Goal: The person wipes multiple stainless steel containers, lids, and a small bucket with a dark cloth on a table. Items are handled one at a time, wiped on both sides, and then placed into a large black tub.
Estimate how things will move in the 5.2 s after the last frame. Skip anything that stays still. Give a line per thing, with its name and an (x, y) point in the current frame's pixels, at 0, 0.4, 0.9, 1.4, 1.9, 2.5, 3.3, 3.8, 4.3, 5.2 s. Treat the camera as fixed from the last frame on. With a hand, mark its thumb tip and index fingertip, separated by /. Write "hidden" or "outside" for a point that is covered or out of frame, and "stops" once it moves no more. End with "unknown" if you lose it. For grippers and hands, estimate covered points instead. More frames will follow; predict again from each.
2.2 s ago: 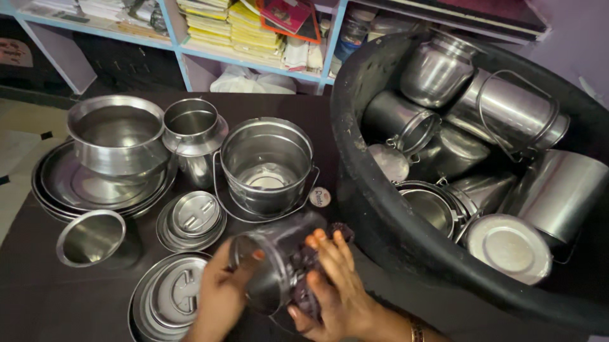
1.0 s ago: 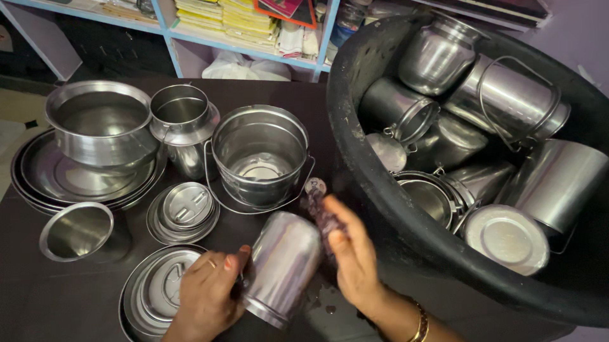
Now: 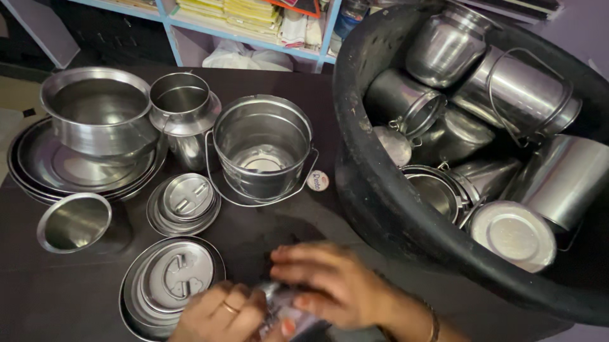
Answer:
small steel canister with wire handle: (285, 309) (288, 267) (266, 269) (279, 258) (283, 271) (291, 282) (276, 261) (270, 238) (285, 234) (268, 253)
dark purple cloth: (295, 315) (316, 218) (328, 227) (288, 267) (326, 277) (298, 273) (332, 240) (301, 251) (280, 276) (345, 232)
left hand: (272, 307)/(266, 296) (242, 257)/(252, 231) (236, 253)/(235, 226) (257, 237)/(248, 220) (252, 239)/(260, 239) (276, 249)/(278, 250) (254, 241)/(248, 232) (237, 237)/(255, 242) (243, 254)/(258, 240) (221, 250)/(223, 227)
right hand: (298, 305)/(280, 272) (325, 243)/(310, 214) (324, 228)/(326, 210) (290, 317)/(272, 286) (310, 275)/(334, 260) (319, 282)/(308, 263) (351, 264)/(347, 226) (297, 304)/(302, 273) (285, 292)/(266, 285) (340, 239)/(319, 244)

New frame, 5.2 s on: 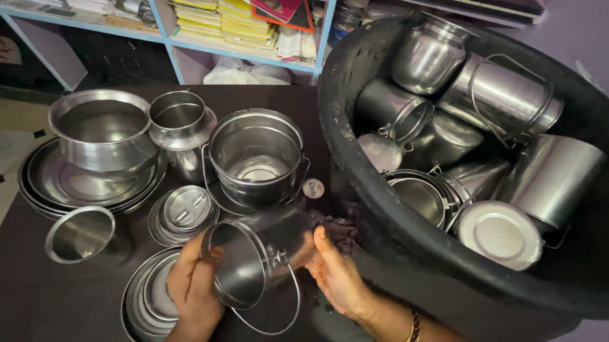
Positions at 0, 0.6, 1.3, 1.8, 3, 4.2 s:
small steel canister with wire handle: (259, 255) (204, 290) outside outside outside hidden
dark purple cloth: (335, 233) (308, 271) (197, 281) (187, 326) (161, 335) (593, 323)
left hand: (214, 253)/(216, 231) (172, 295)/(149, 262) outside outside outside (286, 204)/(223, 161)
right hand: (330, 240)/(310, 245) (295, 272)/(285, 257) (182, 287)/(185, 285) (178, 331)/(174, 317) outside/(123, 329) (458, 316)/(466, 315)

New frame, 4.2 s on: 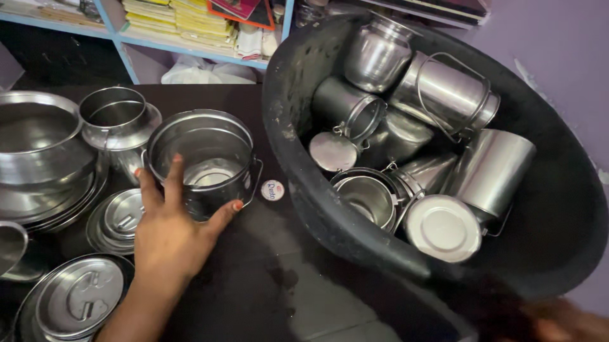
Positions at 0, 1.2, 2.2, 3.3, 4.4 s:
dark purple cloth: (504, 309) (481, 74) (463, 116) hidden hidden
steel bucket with wire handle: (202, 164) (391, 43) (375, 44) (430, 28) (384, 27)
left hand: (234, 209)/(166, 167) (382, 96)/(379, 55) (406, 109)/(433, 68) (446, 91)/(479, 50) (362, 91)/(397, 61)
right hand: (394, 311)/(395, 310) (487, 78)/(478, 63) (438, 88)/(459, 56) (514, 48)/(526, 25) (457, 87)/(482, 5)

